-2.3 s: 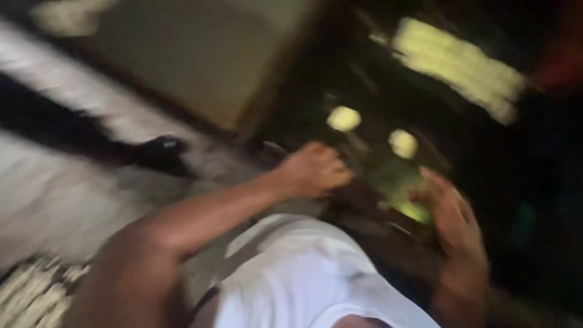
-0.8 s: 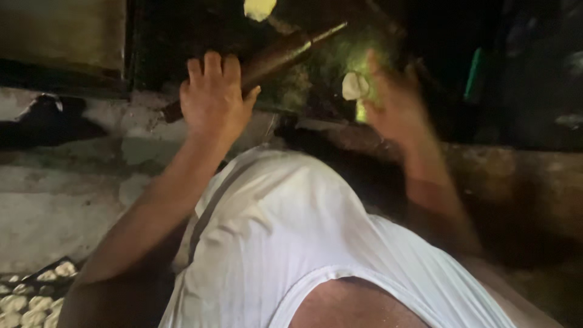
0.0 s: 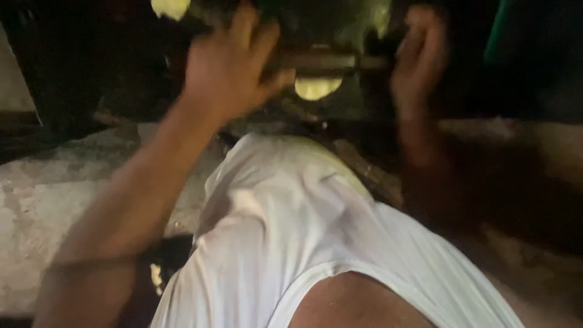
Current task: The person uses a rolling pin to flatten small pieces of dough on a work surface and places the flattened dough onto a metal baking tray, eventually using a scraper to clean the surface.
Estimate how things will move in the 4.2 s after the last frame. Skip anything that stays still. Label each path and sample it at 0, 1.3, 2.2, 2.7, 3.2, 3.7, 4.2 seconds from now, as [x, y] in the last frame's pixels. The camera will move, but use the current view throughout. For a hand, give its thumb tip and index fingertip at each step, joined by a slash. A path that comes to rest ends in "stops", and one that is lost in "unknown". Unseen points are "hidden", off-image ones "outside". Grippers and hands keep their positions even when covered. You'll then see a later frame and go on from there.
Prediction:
wooden rolling pin: [287, 64] [247, 120] [245, 38] [293, 63] [299, 64] [297, 90] [276, 78]
small dough piece: [170, 6] [170, 6] [170, 6] [170, 6] [170, 6] [270, 45] [42, 19]
left hand: [289, 79]/[271, 29] [260, 106]/[262, 76] [246, 58]/[218, 20] [288, 79]/[275, 39] [279, 83]/[286, 38] [264, 106]/[270, 68] [262, 80]/[261, 51]
right hand: [412, 36]/[403, 28] [122, 36]/[89, 39] [358, 65]/[355, 33] [387, 39]/[385, 43] [360, 54]/[358, 42] [296, 21]/[282, 9] outside/[96, 7]

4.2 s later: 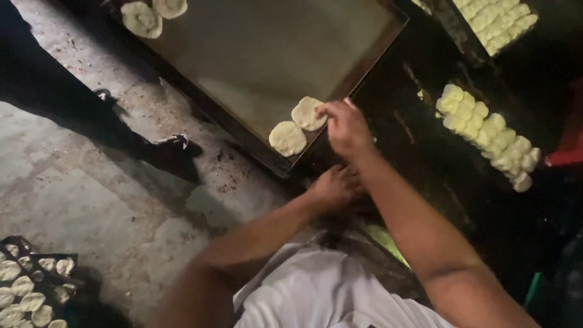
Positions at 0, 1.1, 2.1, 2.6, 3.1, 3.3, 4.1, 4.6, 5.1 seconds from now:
wooden rolling pin: [364, 208] [372, 168] [384, 189] [378, 209] [382, 188] [380, 185] [378, 164] [381, 180] [378, 208]
small dough piece: [310, 113] [347, 94] stops
small dough piece: hidden [475, 191] [410, 203] [423, 196] [367, 71] [357, 77] [346, 69] stops
small dough piece: hidden [487, 90] [487, 90] [487, 90] [487, 90] [487, 90] [439, 196] [400, 203] [400, 203]
left hand: [354, 202]/[367, 187] [365, 178]/[362, 150] [382, 199]/[386, 167] [362, 212]/[381, 188] [369, 188]/[379, 167] [364, 177]/[379, 165] [367, 171]/[362, 144] [371, 187]/[374, 158] [358, 216]/[378, 192]
right hand: [329, 117]/[317, 114] [465, 193]/[476, 176] [441, 205]/[435, 208] [413, 203]/[419, 194] [366, 94]/[362, 80] [361, 96]/[355, 85] [440, 194]/[457, 176] [432, 223]/[430, 221] [417, 224]/[417, 216]

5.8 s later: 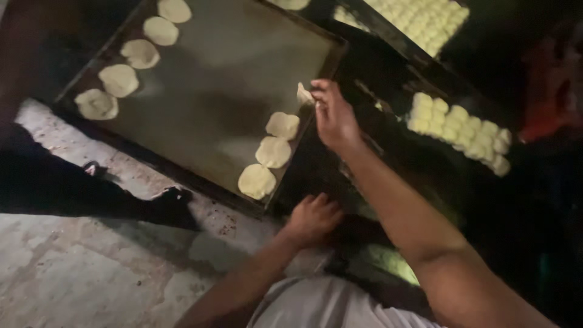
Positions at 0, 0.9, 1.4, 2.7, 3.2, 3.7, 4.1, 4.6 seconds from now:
wooden rolling pin: [353, 228] [334, 202] [342, 204] [353, 223] [346, 209] [347, 202] [351, 212] [363, 246]
small dough piece: [305, 94] [287, 103] stops
small dough piece: hidden [444, 168] [390, 240] [338, 114] [309, 79] stops
small dough piece: hidden hidden hidden hidden [415, 88] [433, 216] [384, 242] [320, 61]
left hand: [329, 226]/[337, 212] [325, 216]/[324, 187] [334, 216]/[332, 189] [331, 230]/[343, 206] [327, 222]/[336, 192] [336, 215]/[337, 187] [340, 225]/[342, 196] [356, 256]/[364, 225]
right hand: [316, 108]/[313, 96] [437, 176]/[445, 157] [376, 259]/[380, 240] [345, 111]/[345, 105] [366, 108]/[364, 97] [431, 215]/[442, 199] [387, 271]/[393, 252] [424, 263]/[422, 256]

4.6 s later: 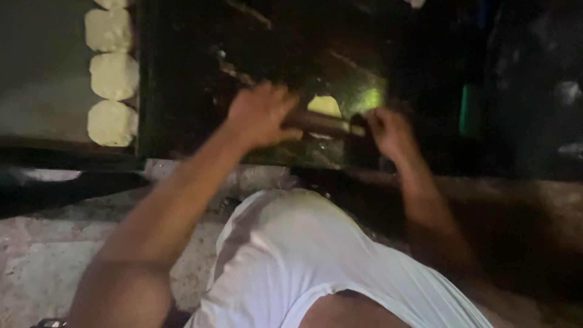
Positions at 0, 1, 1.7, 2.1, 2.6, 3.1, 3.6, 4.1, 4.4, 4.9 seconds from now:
wooden rolling pin: [305, 120] [286, 103] [285, 102] [281, 95] [281, 100] [279, 75] [305, 90] [312, 126] [305, 128] [295, 119]
small dough piece: hidden outside outside outside outside [339, 88] [339, 88] [329, 92] [299, 92] [106, 98]
left hand: [297, 131]/[297, 95] [270, 122]/[268, 88] [267, 117]/[266, 88] [267, 113]/[264, 82] [267, 116]/[262, 79] [272, 91]/[253, 61] [305, 99]/[295, 66] [293, 139]/[304, 108] [296, 141]/[298, 111] [282, 120]/[284, 97]

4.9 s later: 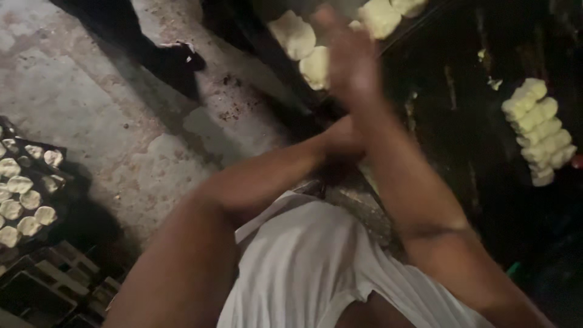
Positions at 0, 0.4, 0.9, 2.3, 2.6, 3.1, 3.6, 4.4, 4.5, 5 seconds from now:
wooden rolling pin: [387, 168] [392, 156] [412, 127] [395, 182] hidden hidden hidden [387, 153] [389, 149] [404, 147]
small dough piece: hidden [528, 102] [436, 184] [443, 185] [387, 32] [346, 6] [325, 15] outside outside [363, 1]
left hand: [369, 157]/[389, 145] [367, 156]/[395, 131] [390, 135]/[400, 105] [372, 179]/[400, 165] [371, 161]/[395, 141] [370, 164]/[384, 146] [369, 165]/[382, 143] [374, 150]/[391, 134] [377, 155]/[394, 133] [380, 152]/[405, 126]
right hand: [334, 44]/[320, 14] [508, 102]/[522, 85] [451, 184]/[456, 174] [442, 176]/[446, 167] [391, 49]/[392, 33] [307, 37]/[313, 26] [311, 28]/[316, 6] [344, 9]/outside [363, 18]/[354, 2] [454, 127]/[476, 108]

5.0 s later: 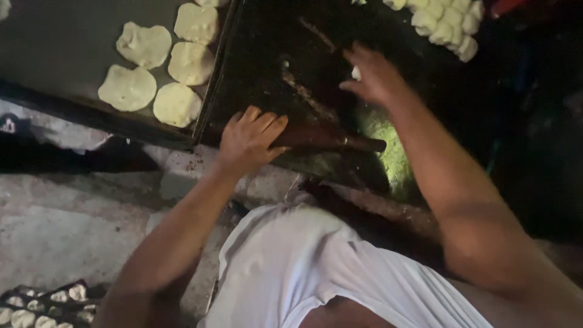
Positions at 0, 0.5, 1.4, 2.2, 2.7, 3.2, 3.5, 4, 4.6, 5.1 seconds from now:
wooden rolling pin: [301, 137] [296, 108] [325, 166] [310, 164] [310, 155] [307, 140] [313, 123] [343, 148] [330, 174] [315, 158]
small dough piece: [357, 74] [362, 143] [346, 154] [199, 57] [150, 28] stops
small dough piece: hidden hidden hidden hidden hidden [439, 22] [374, 149] [357, 164] [366, 149] hidden
left hand: [285, 154]/[286, 119] [290, 128]/[277, 98] [308, 175]/[313, 137] [290, 160]/[302, 141] [294, 168]/[300, 142] [294, 158]/[294, 124] [304, 139]/[293, 110] [338, 159]/[333, 123] [307, 183]/[325, 152] [304, 164]/[304, 144]
right hand: [346, 77]/[352, 47] [371, 151]/[385, 119] [387, 160]/[385, 155] [228, 48]/[223, 34] [307, 24]/[296, 15] [439, 58]/[452, 29] [380, 156]/[385, 130] [417, 145]/[414, 147] [373, 155]/[377, 144] [219, 7]/outside

